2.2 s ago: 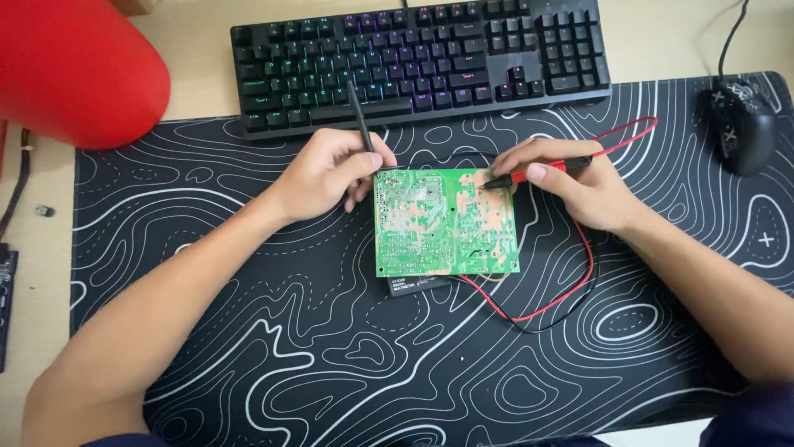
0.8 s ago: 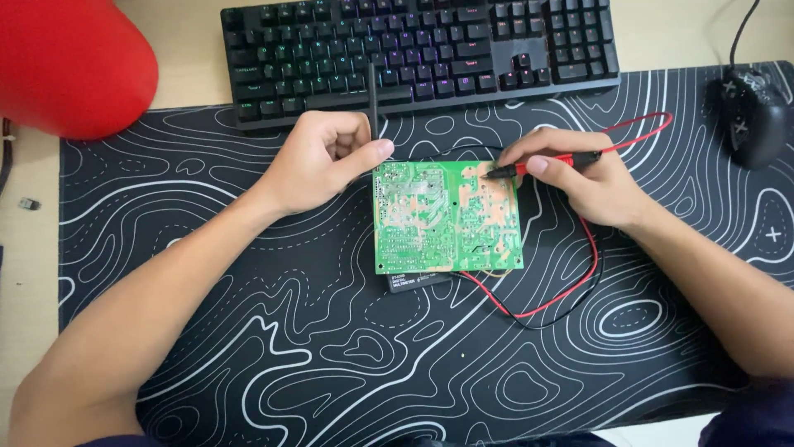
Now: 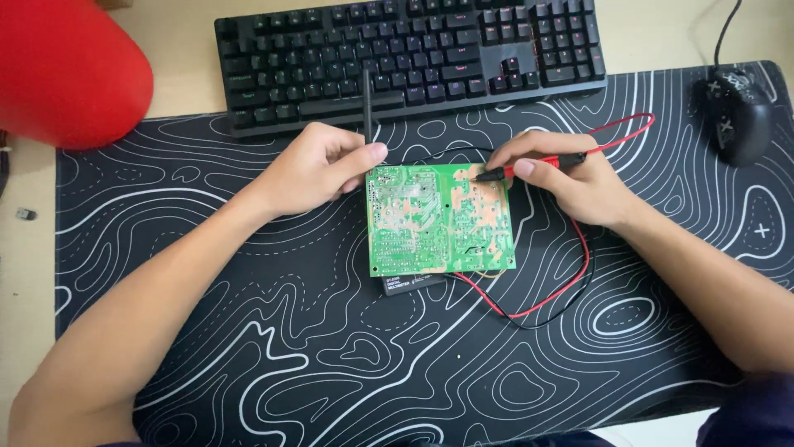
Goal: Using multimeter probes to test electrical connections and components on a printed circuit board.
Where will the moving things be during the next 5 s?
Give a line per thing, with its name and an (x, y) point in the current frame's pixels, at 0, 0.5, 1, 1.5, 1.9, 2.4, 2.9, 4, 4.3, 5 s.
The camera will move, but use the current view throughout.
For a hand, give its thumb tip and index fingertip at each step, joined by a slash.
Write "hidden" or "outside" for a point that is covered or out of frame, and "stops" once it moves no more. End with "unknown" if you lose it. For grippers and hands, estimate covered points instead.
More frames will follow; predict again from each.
red multimeter probe: (528, 168) (533, 167) (536, 171) (527, 185) (532, 191) (536, 191) (536, 190) (524, 208) stops
left hand: (376, 149)/(377, 175) (376, 154)/(380, 170) (377, 163)/(382, 165) (380, 163)/(386, 167) (378, 163)/(386, 166) (385, 165)/(386, 182) (383, 164)/(381, 184) (383, 164)/(380, 183) (384, 164)/(381, 183) (379, 160)/(385, 173)
right hand: (514, 158)/(492, 163) (516, 157)/(494, 160) (517, 160)/(493, 165) (508, 179)/(490, 174) (512, 186)/(496, 181) (516, 183)/(499, 179) (516, 184)/(499, 178) (505, 204)/(483, 192) (502, 208)/(483, 196) (501, 206)/(483, 202)

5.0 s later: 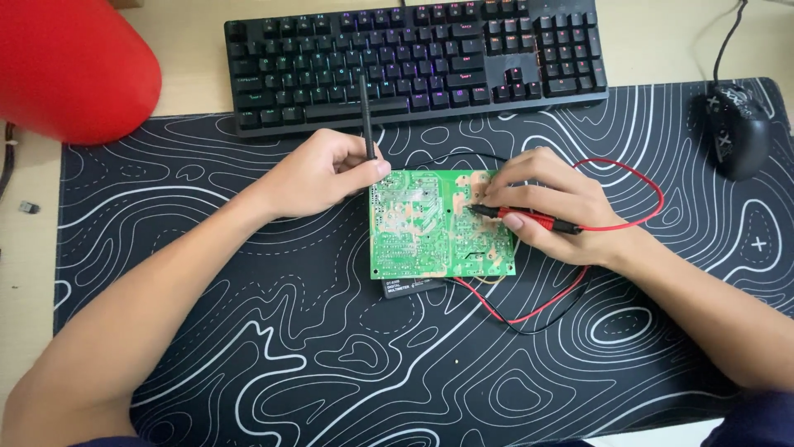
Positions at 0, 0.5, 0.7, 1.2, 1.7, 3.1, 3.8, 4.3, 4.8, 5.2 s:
red multimeter probe: (525, 219) (527, 220) (528, 222) (532, 226) (531, 228) (518, 238) (517, 240) (514, 247) (513, 254) (509, 257)
right hand: (502, 213)/(484, 209) (506, 214)/(485, 212) (504, 214)/(484, 214) (508, 218)/(488, 220) (508, 221)/(486, 223) (488, 235)/(472, 229) (487, 237)/(472, 229) (486, 245)/(469, 237) (486, 248)/(469, 248) (482, 253)/(466, 253)

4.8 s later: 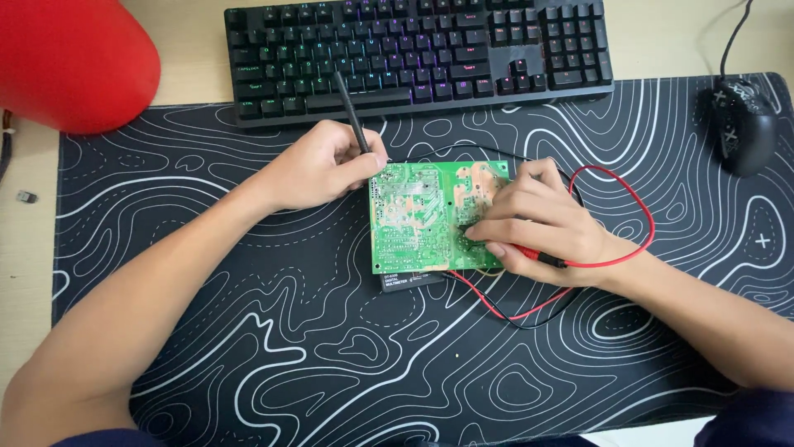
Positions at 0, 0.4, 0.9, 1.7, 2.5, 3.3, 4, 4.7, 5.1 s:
red multimeter probe: (516, 247) (511, 250) (496, 251) (493, 238) (495, 226) (497, 219) stops
right hand: (488, 241)/(471, 242) (485, 246)/(468, 246) (470, 254)/(457, 246) (473, 244)/(468, 235) (473, 230)/(466, 221) (477, 222)/(468, 213) (484, 222)/(473, 214) stops

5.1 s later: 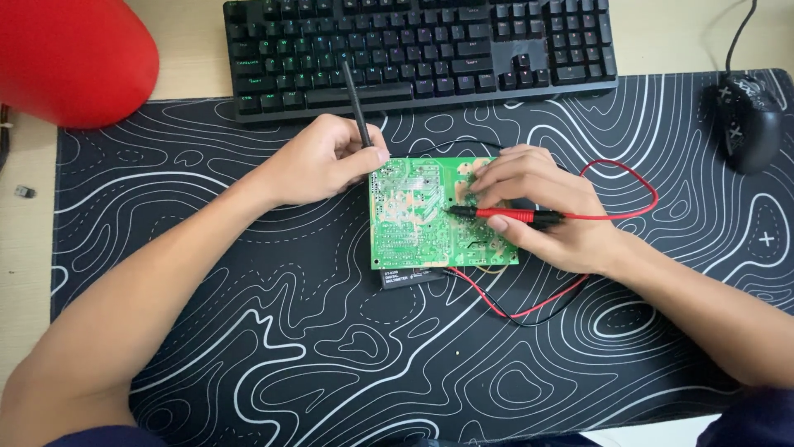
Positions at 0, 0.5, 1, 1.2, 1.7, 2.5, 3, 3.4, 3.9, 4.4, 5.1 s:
red multimeter probe: (504, 214) (502, 213) (507, 209) (506, 209) (505, 208) (506, 213) (504, 212) (507, 217) (510, 223) (519, 223) (533, 179)
right hand: (486, 216)/(476, 208) (488, 212)/(478, 207) (494, 208)/(481, 204) (494, 209)/(484, 205) (493, 207)/(480, 206) (492, 211)/(479, 210) (492, 212)/(480, 208) (490, 215)/(479, 211) (494, 222)/(483, 221) (500, 223)/(490, 224) (505, 187)/(490, 201)

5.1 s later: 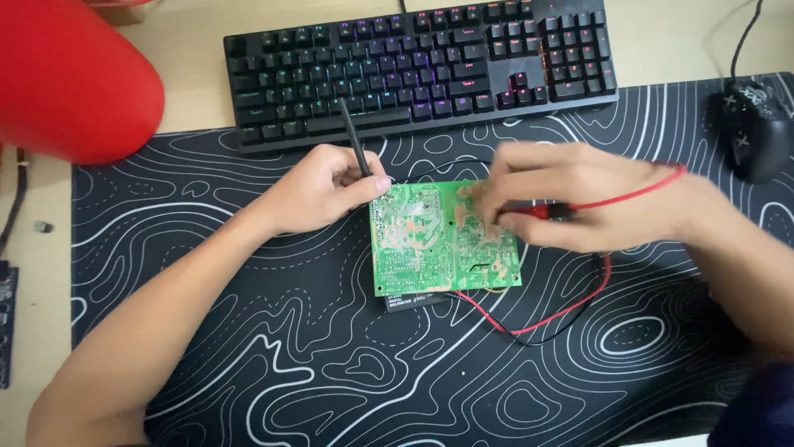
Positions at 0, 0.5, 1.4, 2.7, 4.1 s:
red multimeter probe: (530, 212) (468, 178) (524, 199) (540, 169) (529, 198)
left hand: (389, 183)/(383, 200) (383, 166)/(380, 179) (384, 164)/(375, 192) (381, 159)/(374, 194) (379, 154)/(379, 169)
right hand: (502, 220)/(489, 233) (432, 177)/(468, 194) (479, 174)/(507, 211) (503, 143)/(496, 190) (488, 168)/(496, 208)

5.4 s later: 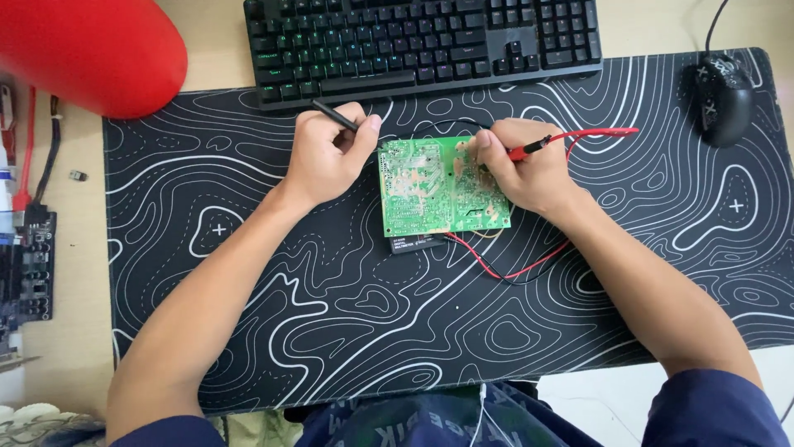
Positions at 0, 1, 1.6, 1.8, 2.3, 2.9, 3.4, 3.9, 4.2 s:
black multimeter probe: (342, 120) (349, 123) (352, 124) (358, 115) stops
left hand: (376, 119)/(364, 154) (378, 116)/(368, 151) (386, 123)/(376, 149) (389, 124)/(383, 144) stops
right hand: (480, 130)/(486, 166) (476, 128)/(479, 166) (479, 128)/(482, 163) (478, 128)/(482, 163) (480, 132)/(484, 165) (478, 130)/(478, 162) (489, 115)/(490, 152) (479, 125)/(482, 158) (478, 132)/(480, 164)

